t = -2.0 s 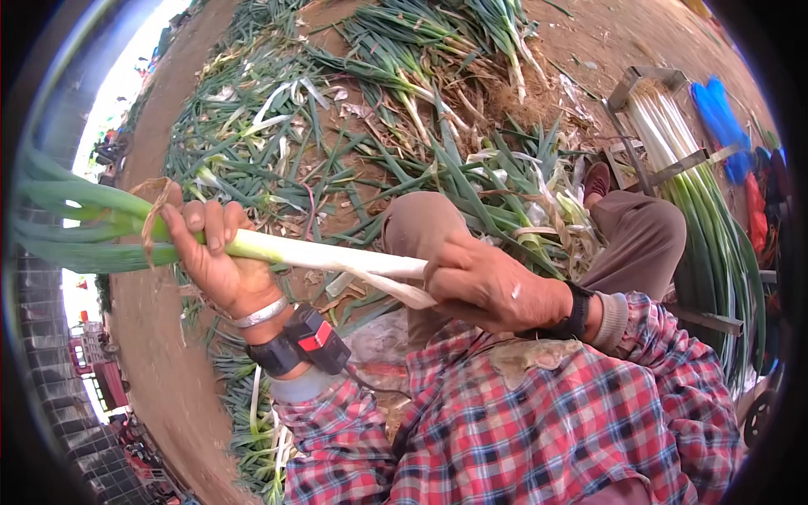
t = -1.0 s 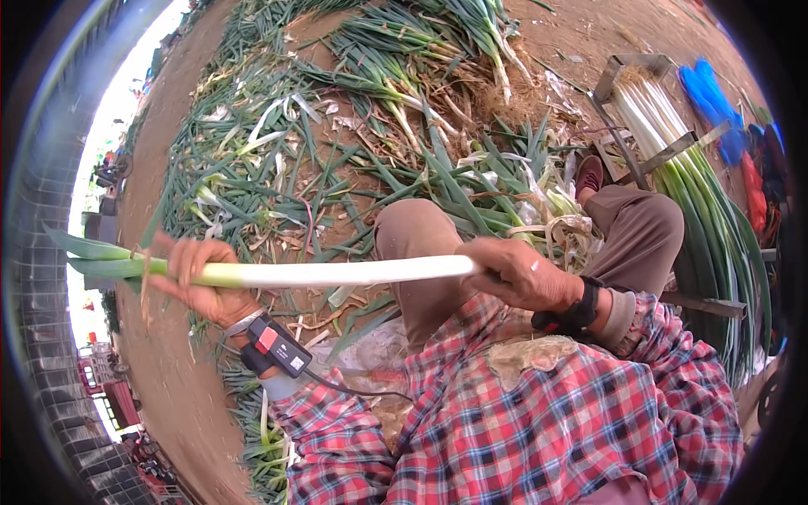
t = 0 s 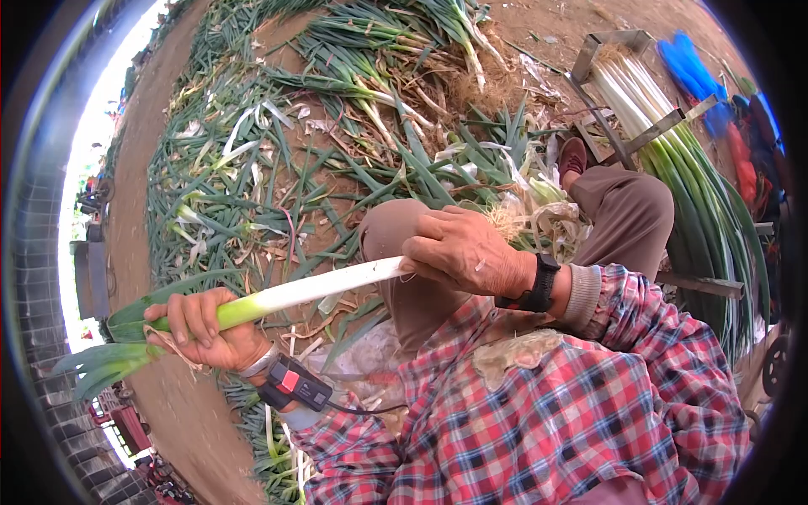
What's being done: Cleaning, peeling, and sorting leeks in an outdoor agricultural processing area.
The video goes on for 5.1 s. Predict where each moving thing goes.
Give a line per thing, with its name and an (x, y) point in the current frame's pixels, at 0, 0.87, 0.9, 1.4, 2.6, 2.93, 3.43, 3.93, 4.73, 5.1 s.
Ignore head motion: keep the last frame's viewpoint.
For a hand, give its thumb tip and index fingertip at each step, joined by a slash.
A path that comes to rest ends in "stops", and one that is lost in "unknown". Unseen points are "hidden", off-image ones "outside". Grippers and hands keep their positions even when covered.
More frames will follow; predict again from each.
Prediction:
large leek with curved white stalk: (259, 304) (279, 305) (281, 307) (276, 287) (244, 302) (249, 306) (305, 213) (361, 162) hidden (719, 82)
left hand: (150, 338)/(147, 312) (162, 322)/(164, 295) (162, 323)/(164, 296) (138, 329)/(143, 301) (167, 306)/(170, 302) (186, 314)/(191, 319) (214, 261)/(217, 238) (274, 206)/(306, 166) (260, 215)/(284, 220) (400, 107)/(399, 103)
right hand: (414, 264)/(421, 251) (427, 210)/(427, 205) (437, 197)/(434, 191) (322, 299)/(309, 259) (453, 207)/(457, 200) (510, 174)/(517, 172) (576, 193)/(560, 184) (350, 183)/(330, 130) unknown

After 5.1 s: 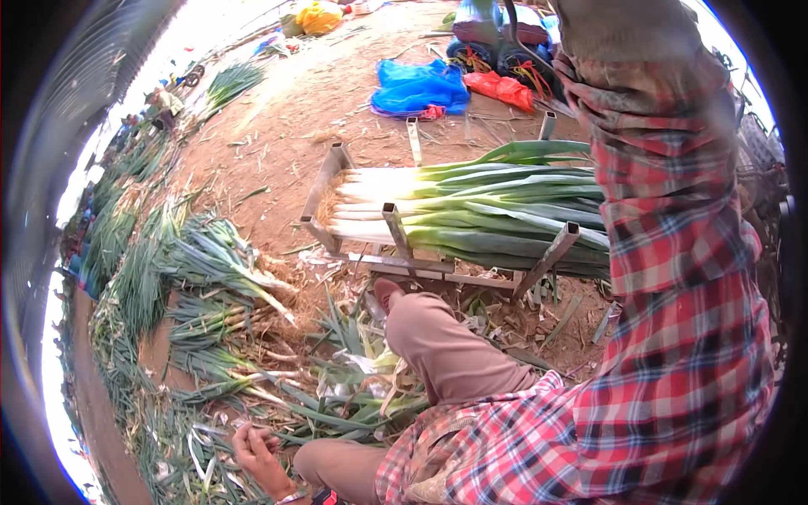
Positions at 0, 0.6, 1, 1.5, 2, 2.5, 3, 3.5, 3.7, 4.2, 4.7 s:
large leek with curved white stalk: (346, 180) (438, 172) (439, 170) (450, 171) (433, 173) hidden hidden hidden hidden hidden hidden
leek with long bent leaves: (240, 377) (240, 377) (240, 377) (240, 377) (240, 377) (240, 377) (240, 377) (238, 382) (233, 396) (233, 419) (247, 452)
left hand: (249, 431)/(248, 424) (292, 370)/(293, 372) (307, 355)/(306, 356) (312, 358)/(310, 356) (323, 358)/(319, 354) (291, 419)/(291, 416) (316, 413)/(305, 401) (295, 423)/(297, 423) (251, 407)/(259, 403) (235, 435)/(234, 427) (194, 466)/(196, 448)

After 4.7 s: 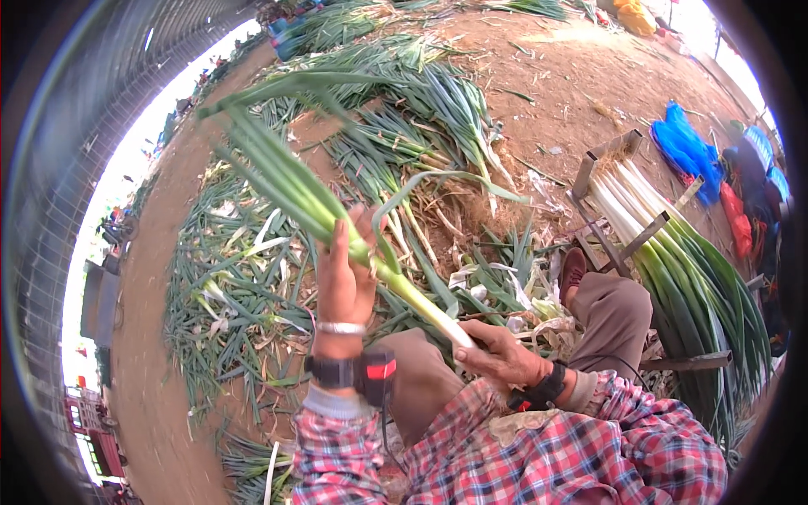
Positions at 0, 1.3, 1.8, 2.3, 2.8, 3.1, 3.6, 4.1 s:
leek with long bent leaves: (372, 263) (362, 281) (355, 281) (344, 296) (340, 309) (329, 313) (239, 305) (296, 309)
left hand: (340, 223)/(359, 212) (355, 240)/(365, 234) (341, 241)/(352, 236) (324, 253)/(339, 235) (325, 267)/(353, 248) (287, 290)/(337, 280) (183, 280)/(206, 269) (245, 273)/(281, 260)
right hand: (460, 354)/(449, 338) (398, 327)/(408, 315) (506, 377)/(497, 370) (414, 338)/(418, 323) (419, 342)/(428, 333) (436, 308)/(422, 308) (525, 353)/(523, 344) (413, 387)/(412, 370)

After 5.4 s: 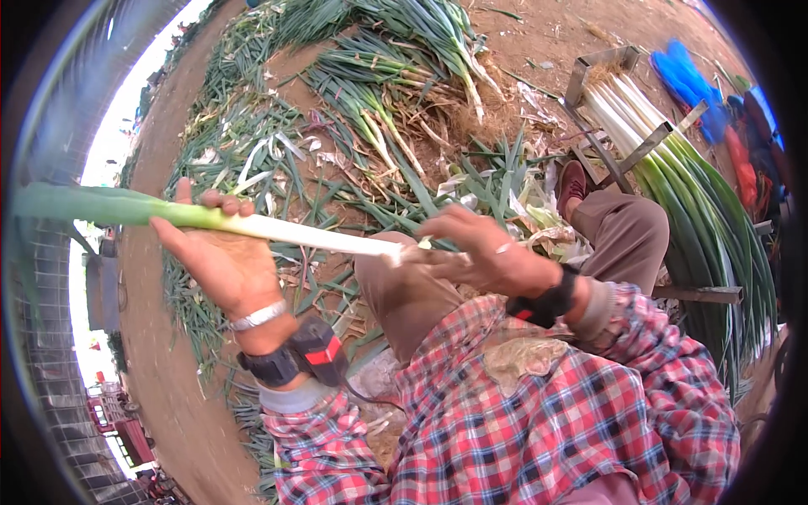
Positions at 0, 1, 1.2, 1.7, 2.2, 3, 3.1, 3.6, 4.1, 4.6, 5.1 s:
leek with long bent leaves: (221, 220) (289, 190) (276, 194) (207, 217) (150, 269) (194, 271) (195, 263) (205, 269) (218, 257) (210, 274) (200, 278)
left hand: (165, 213)/(192, 178) (295, 215)/(305, 190) (269, 206)/(290, 160) (161, 192)/(187, 154) (112, 268)/(124, 246) (141, 274)/(160, 224) (146, 268)/(168, 220) (144, 276)/(163, 216) (148, 265)/(175, 198) (135, 287)/(161, 206) (132, 292)/(156, 226)
right hand: (433, 272)/(425, 235) (390, 263)/(362, 244) (393, 257)/(359, 246) (404, 314)/(411, 290) (548, 274)/(542, 264) (366, 283)/(367, 270) (355, 272)/(353, 260) (361, 272)/(365, 258) (370, 275)/(374, 262) (405, 215)/(393, 217) (396, 284)/(385, 258)

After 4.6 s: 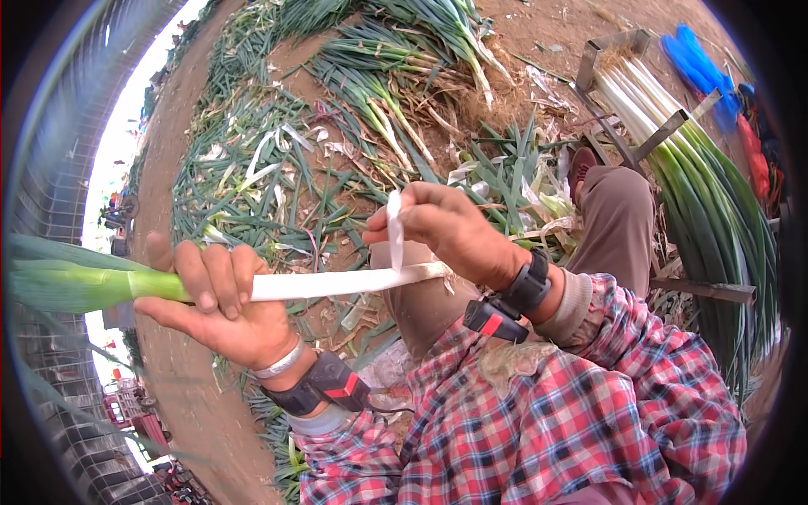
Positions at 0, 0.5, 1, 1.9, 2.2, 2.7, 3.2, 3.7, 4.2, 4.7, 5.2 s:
leek with long bent leaves: (208, 287) (200, 290) (209, 281) (174, 300) (175, 304) (192, 334) (198, 322) (207, 335) (221, 328) (218, 337) (217, 341)
left hand: (137, 305)/(154, 225) (137, 307)/(154, 241) (146, 293)/(164, 228) (127, 302)/(137, 272) (119, 329)/(131, 275) (131, 359)/(133, 295) (132, 348)/(142, 292) (134, 364)/(143, 308) (165, 318)/(179, 309) (174, 355)/(176, 343) (162, 341)/(181, 338)
right hand: (407, 214)/(394, 216) (401, 284)/(389, 258) (392, 286)/(395, 269) (485, 259)/(481, 248) (407, 290)/(407, 279) (456, 241)/(452, 232) (430, 286)/(431, 272) (423, 281)/(429, 271) (435, 257)/(440, 247) (491, 200)/(495, 197) (453, 268)/(450, 255)

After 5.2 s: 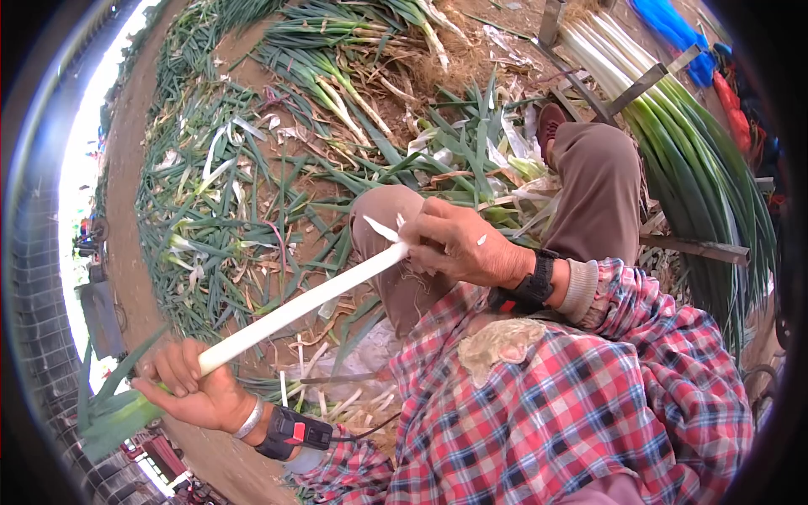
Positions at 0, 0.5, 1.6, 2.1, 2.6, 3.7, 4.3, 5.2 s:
leek with long bent leaves: (183, 374) (216, 405) (196, 368) (196, 369) (182, 354) hidden hidden hidden
slender leek with dirty stalk: (347, 86) (347, 86) (347, 86) (347, 86) (347, 86) (347, 86) (345, 82) (276, 161)
left hand: (137, 380)/(153, 374) (185, 464)/(192, 451) (131, 390)/(142, 378) (137, 391)/(149, 381) (176, 351)/(168, 327) (271, 367)/(270, 359) (328, 203)/(337, 201) (247, 157)/(263, 137)
right hand: (421, 250)/(416, 237) (462, 195)/(463, 187) (422, 258)/(426, 249) (468, 171)/(468, 156) (389, 320)/(375, 306) (456, 111)/(450, 114) (390, 135)/(398, 132) (453, 244)/(446, 228)

